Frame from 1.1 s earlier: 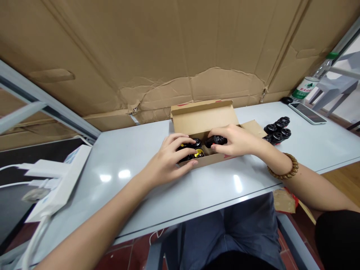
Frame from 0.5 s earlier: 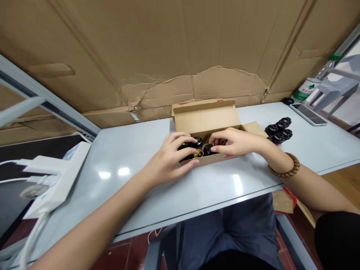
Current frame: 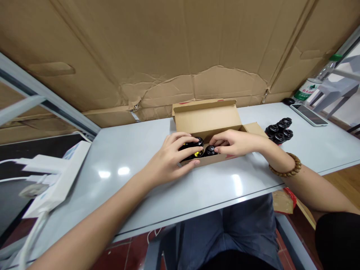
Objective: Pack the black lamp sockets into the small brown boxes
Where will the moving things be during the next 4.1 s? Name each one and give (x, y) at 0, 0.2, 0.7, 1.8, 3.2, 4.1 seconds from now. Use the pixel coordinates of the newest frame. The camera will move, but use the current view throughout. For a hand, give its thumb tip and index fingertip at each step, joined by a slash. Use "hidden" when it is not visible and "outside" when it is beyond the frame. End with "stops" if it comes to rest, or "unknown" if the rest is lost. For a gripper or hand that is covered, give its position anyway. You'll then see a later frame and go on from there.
black lamp socket: (272, 130) (272, 130) hidden (263, 92) (214, 134) (214, 136)
left hand: (195, 158)/(203, 150) (196, 158)/(204, 152) (195, 158)/(203, 151) (178, 139)/(183, 126) (181, 140)/(184, 130) (182, 140)/(186, 133)
right hand: (213, 153)/(210, 152) (211, 153)/(207, 151) (217, 136)/(212, 138) (257, 94)/(255, 94) (211, 143)/(204, 133) (213, 139)/(207, 135)

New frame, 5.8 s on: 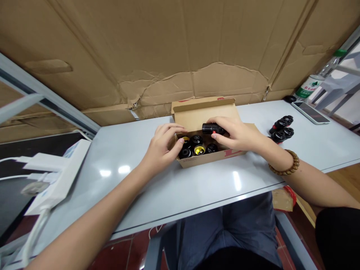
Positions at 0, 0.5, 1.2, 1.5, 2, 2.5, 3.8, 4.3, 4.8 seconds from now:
black lamp socket: (214, 129) (217, 133) (210, 136) (213, 136) (209, 139) stops
black lamp socket: hidden hidden hidden hidden hidden hidden (256, 110) (213, 131) (211, 137)
right hand: (211, 135)/(205, 128) (217, 140)/(212, 131) (211, 139)/(209, 141) (211, 140)/(214, 143) (211, 141)/(204, 140) (269, 118)/(271, 112) (250, 107)/(250, 113) (207, 135)/(206, 133) (208, 143)/(204, 136)

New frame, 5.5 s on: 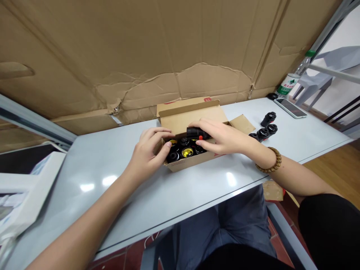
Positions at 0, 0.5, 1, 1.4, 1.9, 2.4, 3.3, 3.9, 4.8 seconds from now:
black lamp socket: (198, 133) (197, 133) (199, 131) (199, 137) (200, 133) (199, 134) (202, 125) stops
left hand: (169, 141)/(174, 138) (169, 142)/(174, 139) (169, 142)/(174, 140) (169, 141)/(174, 140) (169, 141)/(174, 141) (168, 141)/(173, 142) (180, 153)/(179, 141) (182, 159)/(180, 139) (182, 160)/(182, 142)
right hand: (197, 141)/(187, 132) (197, 140)/(187, 131) (198, 139)/(189, 128) (200, 143)/(191, 139) (200, 136)/(189, 132) (199, 141)/(189, 134) (199, 132)/(191, 120) (200, 129)/(191, 123) (201, 128)/(192, 122)

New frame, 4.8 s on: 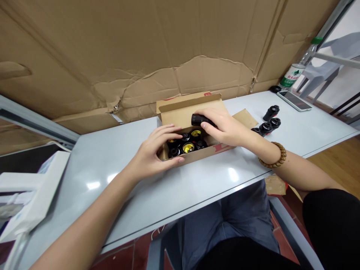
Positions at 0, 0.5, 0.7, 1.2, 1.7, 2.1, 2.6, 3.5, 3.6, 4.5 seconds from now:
black lamp socket: (202, 121) (203, 118) (204, 117) (206, 117) (214, 133) (213, 134) (214, 135) (206, 132) stops
black lamp socket: (255, 131) (255, 131) (255, 131) (255, 131) (255, 131) (255, 131) (255, 131) (255, 131) (255, 131) (266, 132)
right hand: (201, 124)/(192, 118) (200, 126)/(193, 116) (201, 124)/(194, 114) (204, 120)/(196, 113) (206, 142)/(209, 139) (205, 139)/(210, 142) (206, 143)/(212, 144) (216, 132)/(215, 132) (222, 124)/(222, 124) (260, 136)/(269, 135)

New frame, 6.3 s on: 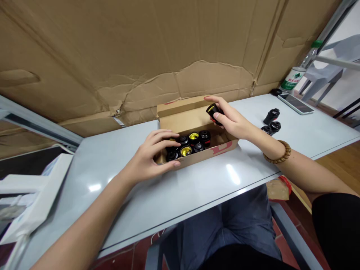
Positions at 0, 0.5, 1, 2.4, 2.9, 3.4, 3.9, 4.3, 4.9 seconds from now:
left hand: (180, 160)/(181, 146) (179, 159)/(181, 147) (178, 159)/(181, 147) (170, 161)/(179, 139) (171, 162)/(181, 140) (169, 161)/(181, 141) (171, 161)/(182, 140) (174, 158)/(182, 141) (175, 158)/(182, 141)
right hand: (212, 115)/(203, 102) (211, 125)/(204, 112) (208, 122)/(205, 106) (213, 124)/(205, 109) (212, 123)/(206, 109) (212, 122)/(205, 106) (214, 126)/(206, 113) (215, 120)/(204, 107) (215, 128)/(204, 116)

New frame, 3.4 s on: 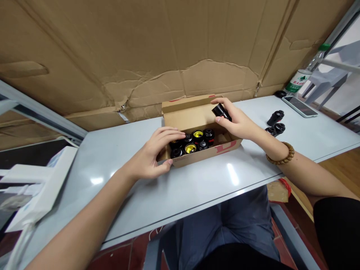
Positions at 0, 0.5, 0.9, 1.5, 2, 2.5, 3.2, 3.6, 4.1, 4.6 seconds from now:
black lamp socket: (222, 113) (221, 116) (220, 114) (220, 118) (220, 116) (220, 120) (219, 116) (220, 120) stops
right hand: (217, 120)/(211, 105) (219, 125)/(211, 112) (220, 119)/(209, 106) (219, 127)/(210, 115) (219, 122)/(209, 109) (219, 129)/(208, 117) (218, 122)/(207, 108) (218, 129)/(206, 114) (217, 128)/(206, 113) (216, 128)/(203, 107)

